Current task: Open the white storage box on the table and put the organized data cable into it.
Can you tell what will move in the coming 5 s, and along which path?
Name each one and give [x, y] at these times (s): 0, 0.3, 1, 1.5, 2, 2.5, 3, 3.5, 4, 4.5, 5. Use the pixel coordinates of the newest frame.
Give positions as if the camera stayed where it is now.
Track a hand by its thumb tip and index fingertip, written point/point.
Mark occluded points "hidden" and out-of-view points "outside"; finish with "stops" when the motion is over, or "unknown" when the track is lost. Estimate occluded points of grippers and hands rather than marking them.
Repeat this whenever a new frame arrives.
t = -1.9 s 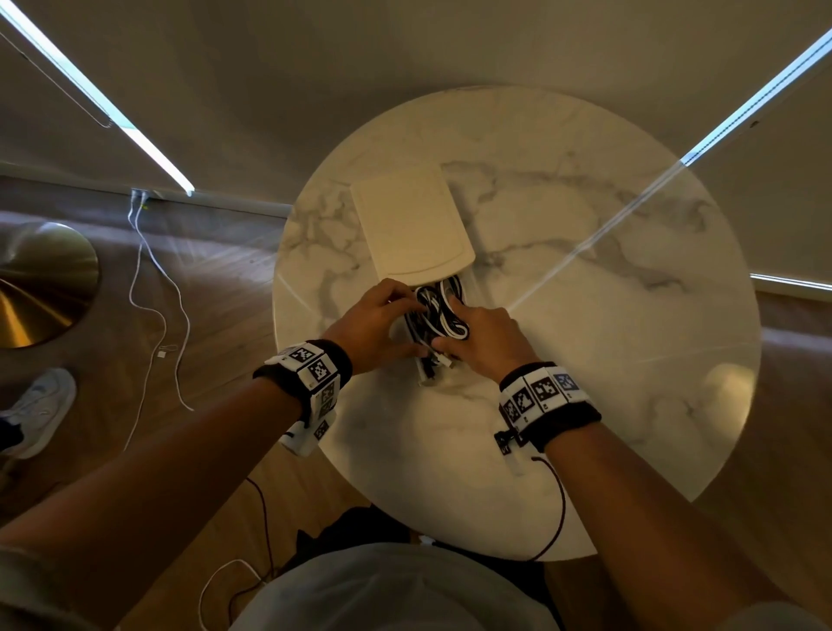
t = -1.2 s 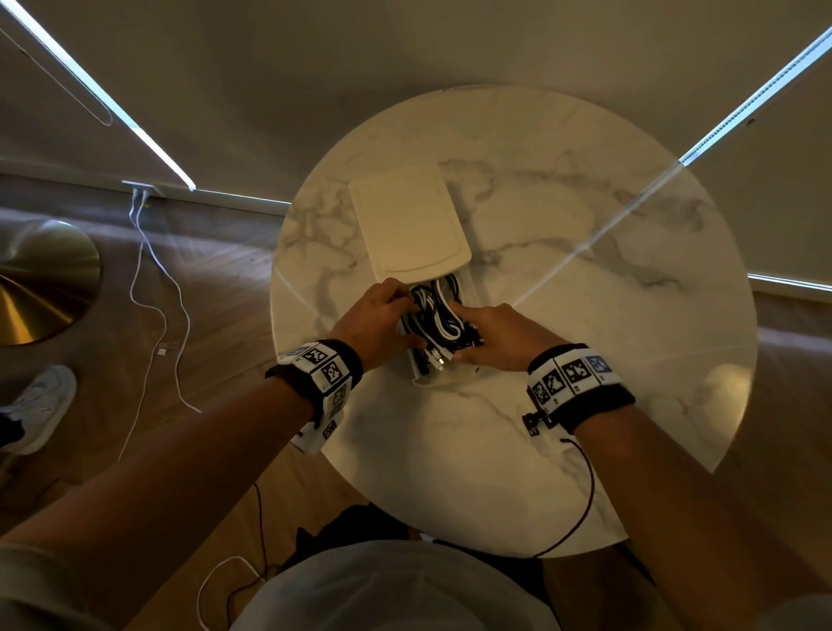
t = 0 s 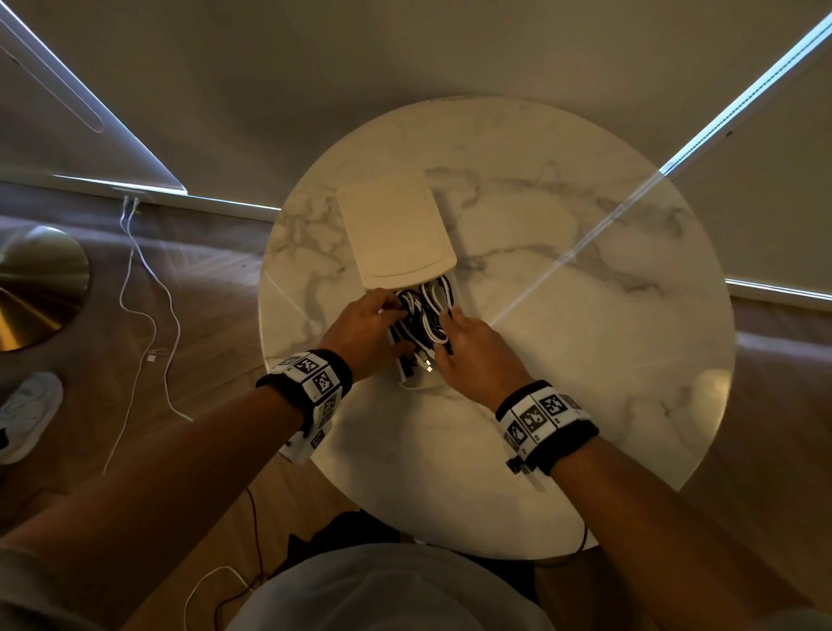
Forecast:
bundle of black and white data cables: [424, 320] [423, 311] [414, 308] [413, 307] [414, 307] [416, 308] [417, 306] [413, 305] stops
clear plastic storage box drawer: [424, 334] [424, 334] [416, 324] [415, 323] [416, 322] [417, 323] [418, 321] [414, 320] [413, 317] stops
left hand: [408, 348]/[400, 314] [400, 338]/[402, 316] [374, 268]/[358, 238] [374, 270]/[351, 236] [390, 293]/[361, 234] [393, 288]/[364, 236] [387, 303]/[384, 297] [373, 274]/[354, 250] [375, 265]/[349, 229] stops
right hand: [439, 346]/[444, 322] [418, 356]/[421, 316] [431, 350]/[406, 304] [408, 341]/[403, 309] [418, 341]/[405, 306] [411, 344]/[406, 308] [407, 338]/[407, 311] [404, 339]/[402, 311] [391, 350]/[400, 311] [386, 340]/[396, 298] [388, 337]/[417, 298]

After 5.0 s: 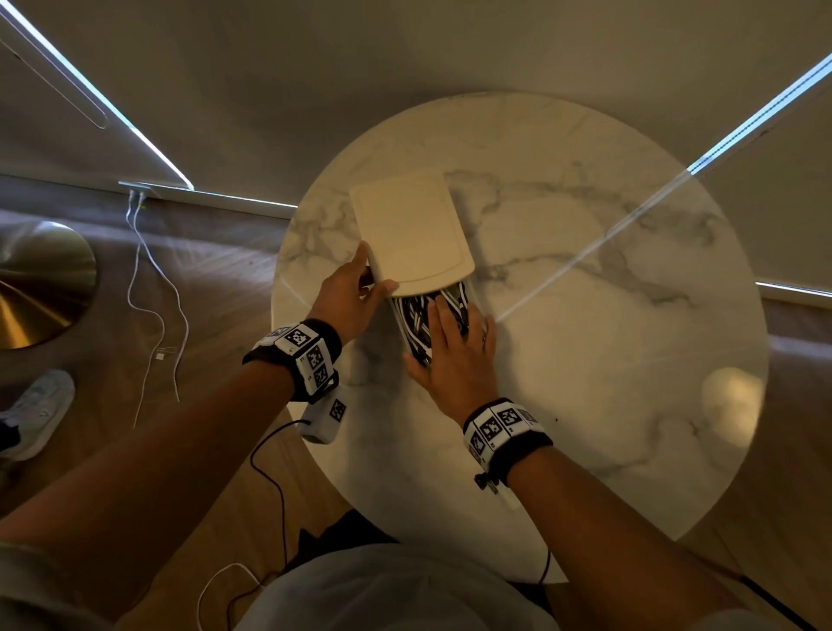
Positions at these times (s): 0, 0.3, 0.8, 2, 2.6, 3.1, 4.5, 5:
bundle of black and white data cables: [425, 317] [421, 316] [439, 317] [426, 311] [424, 303] [423, 299] [418, 290] [416, 291]
clear plastic storage box drawer: [430, 328] [426, 325] [435, 329] [430, 321] [428, 311] [429, 306] [423, 293] [421, 295]
left hand: [393, 279]/[363, 240] [392, 280]/[367, 240] [424, 354]/[431, 333] [390, 266]/[372, 238] [393, 266]/[365, 226] stops
right hand: [407, 353]/[436, 310] [398, 341]/[429, 303] [469, 336]/[462, 318] [464, 352]/[462, 317] [465, 331]/[460, 301] [474, 320]/[455, 291] [470, 296]/[449, 280] [475, 298]/[445, 282]

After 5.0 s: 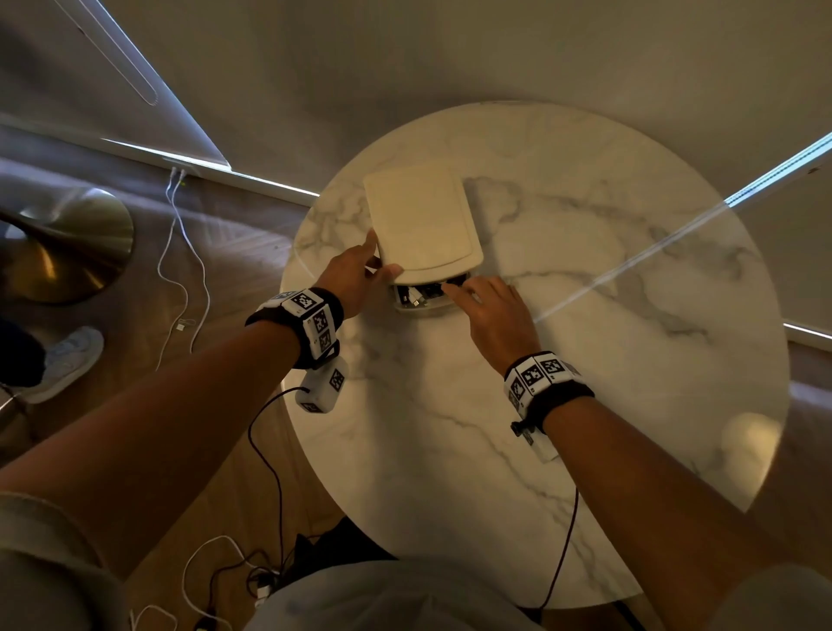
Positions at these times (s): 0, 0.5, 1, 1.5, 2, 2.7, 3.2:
left hand: [398, 264]/[374, 225] [398, 264]/[375, 224] [398, 263]/[375, 224] [397, 262]/[372, 225] [406, 294]/[376, 225] [405, 286]/[379, 222] [394, 297]/[370, 246]
right hand: [480, 307]/[452, 287] [476, 306]/[450, 290] [475, 302]/[449, 290] [463, 286]/[477, 247] [465, 283]/[478, 253] [480, 273]/[477, 254] [486, 293]/[490, 260]

